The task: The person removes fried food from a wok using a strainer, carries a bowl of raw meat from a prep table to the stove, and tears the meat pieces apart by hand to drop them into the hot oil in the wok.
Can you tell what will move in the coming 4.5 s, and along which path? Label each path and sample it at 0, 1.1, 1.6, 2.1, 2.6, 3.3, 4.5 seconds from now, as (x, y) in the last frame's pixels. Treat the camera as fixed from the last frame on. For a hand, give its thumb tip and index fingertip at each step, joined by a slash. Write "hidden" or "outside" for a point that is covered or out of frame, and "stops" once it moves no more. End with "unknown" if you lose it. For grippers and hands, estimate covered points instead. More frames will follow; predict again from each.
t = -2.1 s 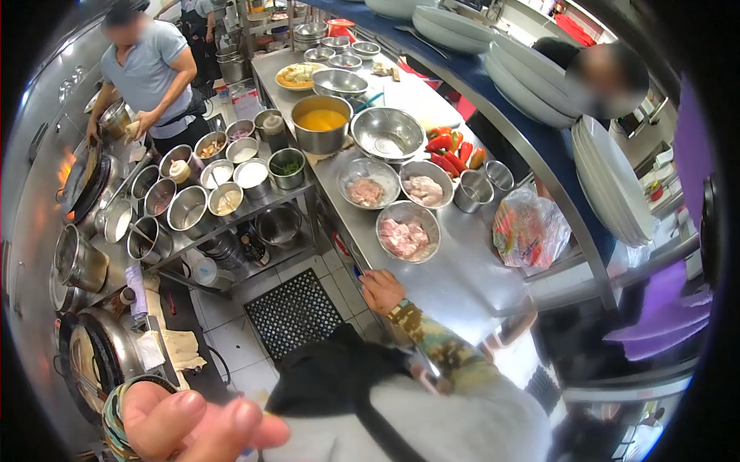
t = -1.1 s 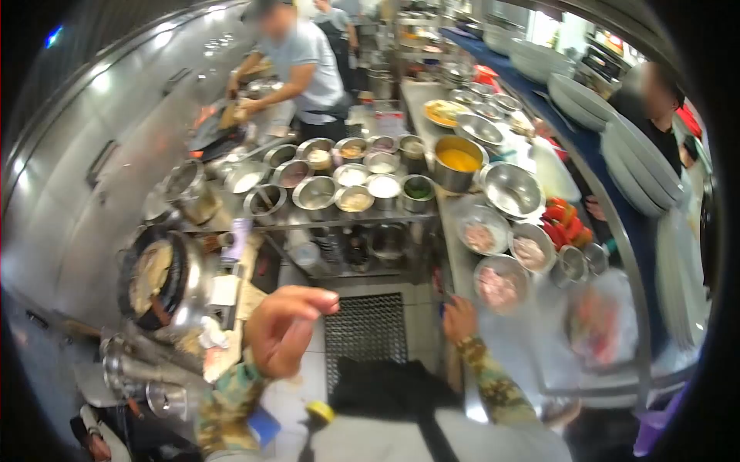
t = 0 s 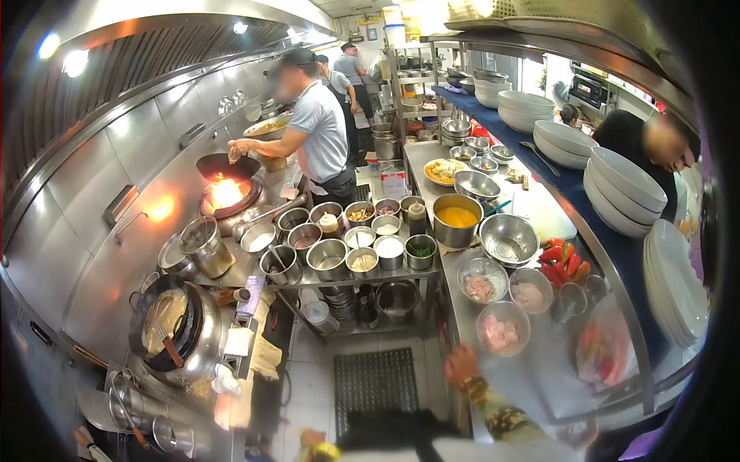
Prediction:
left hand: (324, 436)/(322, 438) (326, 440)/(321, 443) (328, 434)/(323, 437) (307, 379)/(302, 382) (358, 450)/outside (387, 443)/outside (252, 352)/(259, 350)

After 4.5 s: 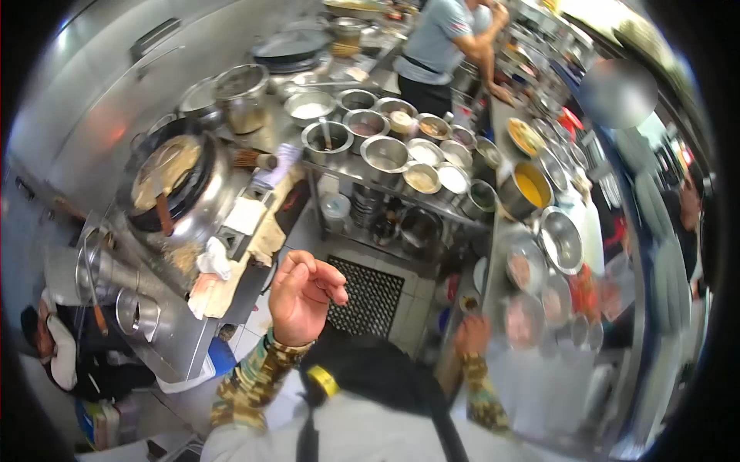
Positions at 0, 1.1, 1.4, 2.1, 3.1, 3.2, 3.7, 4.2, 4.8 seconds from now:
wooden-handled mesh strainer: (161, 179) (161, 179) (161, 179) (161, 179) (161, 179) (161, 179) (161, 179) (161, 171) (128, 168)
all-metal mesh skimmer: (240, 82) (240, 82) (240, 82) (240, 82) (240, 82) (240, 82) (240, 82) (240, 82) (188, 95)
left hand: (299, 266)/(311, 267) (278, 247)/(280, 254) (276, 261)/(275, 267) (224, 255)/(223, 252) (251, 225)/(249, 221) (253, 226)/(251, 222) (252, 227)/(251, 223) (170, 216)/(152, 197) (127, 206)/(122, 203)
right hand: (462, 325)/(464, 320) (369, 225)/(370, 224) (323, 213)/(324, 211) (304, 233)/(303, 230) (285, 211)/(286, 212) (285, 210)/(286, 211) (281, 209)/(282, 210) (262, 86)/(254, 101) (228, 126)/(225, 117)

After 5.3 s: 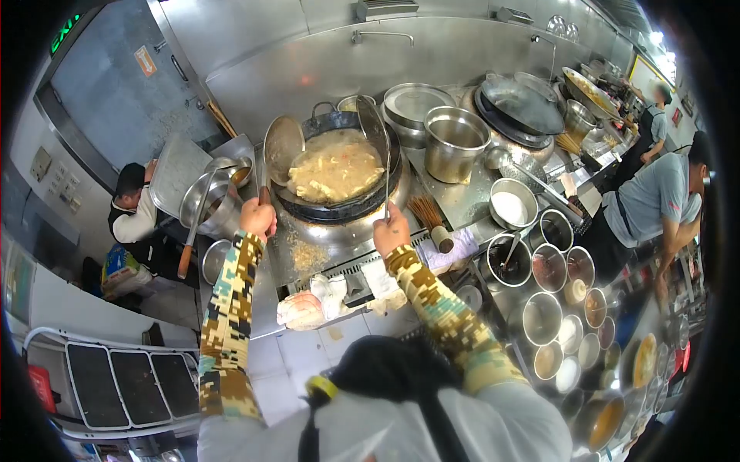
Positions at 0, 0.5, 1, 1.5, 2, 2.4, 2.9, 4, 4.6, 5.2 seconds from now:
wooden-handled mesh strainer: (281, 154) (285, 165) (316, 178) (319, 174) (310, 172) (305, 169) (315, 171) (333, 175) (300, 170) (291, 124)
all-metal mesh skimmer: (372, 129) (380, 137) (387, 125) (327, 119) (315, 117) (306, 124) (327, 122) (372, 142) (398, 115) (382, 114)
left hand: (270, 210)/(270, 206) (280, 217)/(281, 217) (319, 211)/(322, 210) (321, 206)/(322, 207) (307, 200)/(309, 201) (307, 206)/(311, 203) (296, 218)/(298, 220) (333, 207)/(332, 207) (270, 235)/(271, 237) (256, 202)/(267, 191)
right hand: (380, 220)/(388, 201) (357, 242)/(367, 222) (372, 234)/(386, 212) (378, 194)/(374, 176) (370, 178)/(360, 161) (361, 183)/(354, 169) (387, 205)/(385, 182) (418, 221)/(412, 198) (436, 209)/(441, 191) (411, 180)/(407, 170)

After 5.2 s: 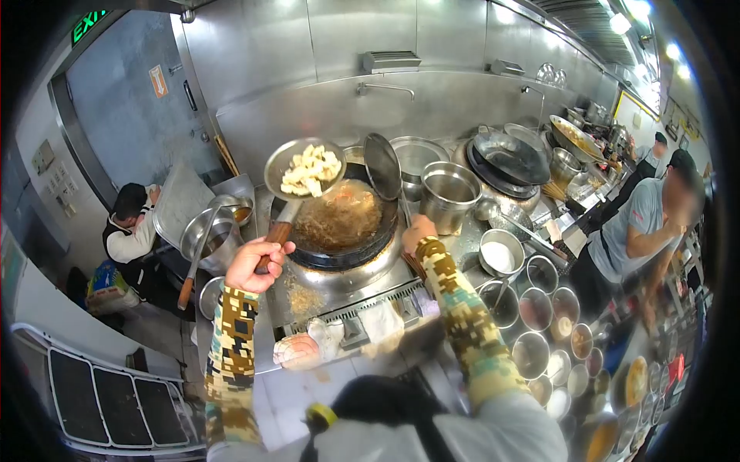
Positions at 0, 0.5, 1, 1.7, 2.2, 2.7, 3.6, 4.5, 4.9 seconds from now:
wooden-handled mesh strainer: (303, 173) (287, 172) (279, 175) (291, 183) (342, 205) (325, 196) (286, 177) (306, 178) (358, 200)
all-metal mesh skimmer: (383, 167) (363, 204) (365, 194) (417, 165) (456, 177) stops
perforated steel colander bowl: hidden hidden hidden hidden outside (553, 448) (342, 210) (512, 323) hidden
left hand: (275, 246)/(285, 236) (256, 246)/(267, 234) (252, 251)/(260, 239) (267, 279)/(272, 260) (288, 260)/(290, 261) unknown
right hand: (411, 233)/(407, 223) (400, 255)/(401, 247) (415, 264)/(408, 251) (446, 234)/(440, 229) (519, 341)/(505, 340) unknown

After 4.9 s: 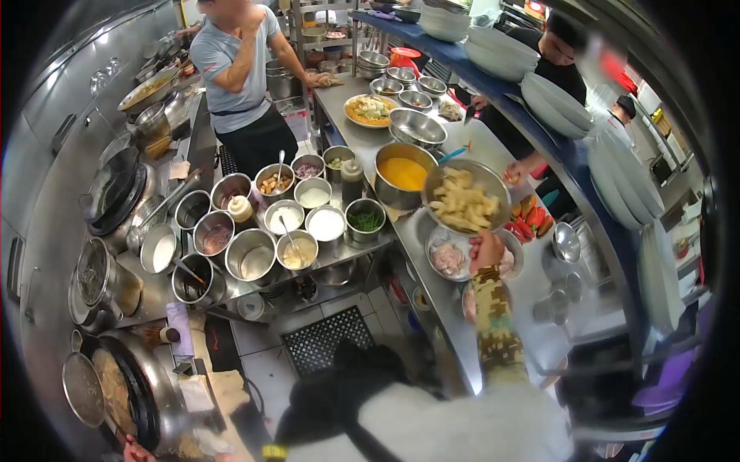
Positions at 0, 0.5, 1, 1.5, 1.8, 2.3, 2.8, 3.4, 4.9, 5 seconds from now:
wooden-handled mesh strainer: (86, 392) (94, 402) outside outside outside outside outside outside outside outside
all-metal mesh skimmer: (91, 270) (91, 270) (91, 270) (92, 273) (71, 296) (78, 348) (104, 397) (90, 384) (95, 366) (97, 378)
left hand: (123, 440)/(122, 432) outside/(143, 460) outside outside outside outside outside outside outside outside
right hand: (479, 230)/(479, 233) (365, 200)/(355, 203) (175, 277)/(176, 280) (106, 301)/(117, 306) (94, 316)/(94, 320) (102, 336)/(99, 335) (125, 377)/(123, 380) (123, 364)/(114, 362) (114, 351)/(110, 349) (119, 365)/(114, 362)

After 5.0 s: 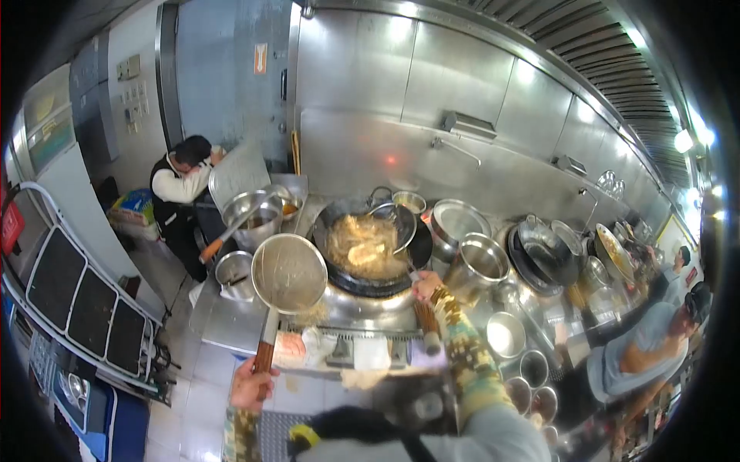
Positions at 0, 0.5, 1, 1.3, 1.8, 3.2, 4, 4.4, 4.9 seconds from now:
wooden-handled mesh strainer: (288, 276) (311, 219) (356, 213) (370, 224) (379, 242) (371, 255) (371, 255) (370, 252) (366, 242)
all-metal mesh skimmer: (388, 229) (378, 220) (414, 223) (431, 223) (446, 215) (346, 167) (487, 248) stops
left hand: (269, 378)/(269, 358) (277, 319)/(276, 296) (327, 266)/(323, 246) (343, 277)/(339, 252) (339, 303)/(343, 274) (320, 197)/(317, 192) (452, 272)/(456, 273) (346, 307)/(344, 274) (318, 291)/(324, 263)
right hand: (415, 284)/(414, 274) (405, 285)/(403, 277) (431, 302)/(434, 289) (443, 303)/(449, 289) (463, 292)/(462, 281) (401, 372)/(406, 371) (424, 442)/(429, 436) outside (382, 430)/(386, 425)

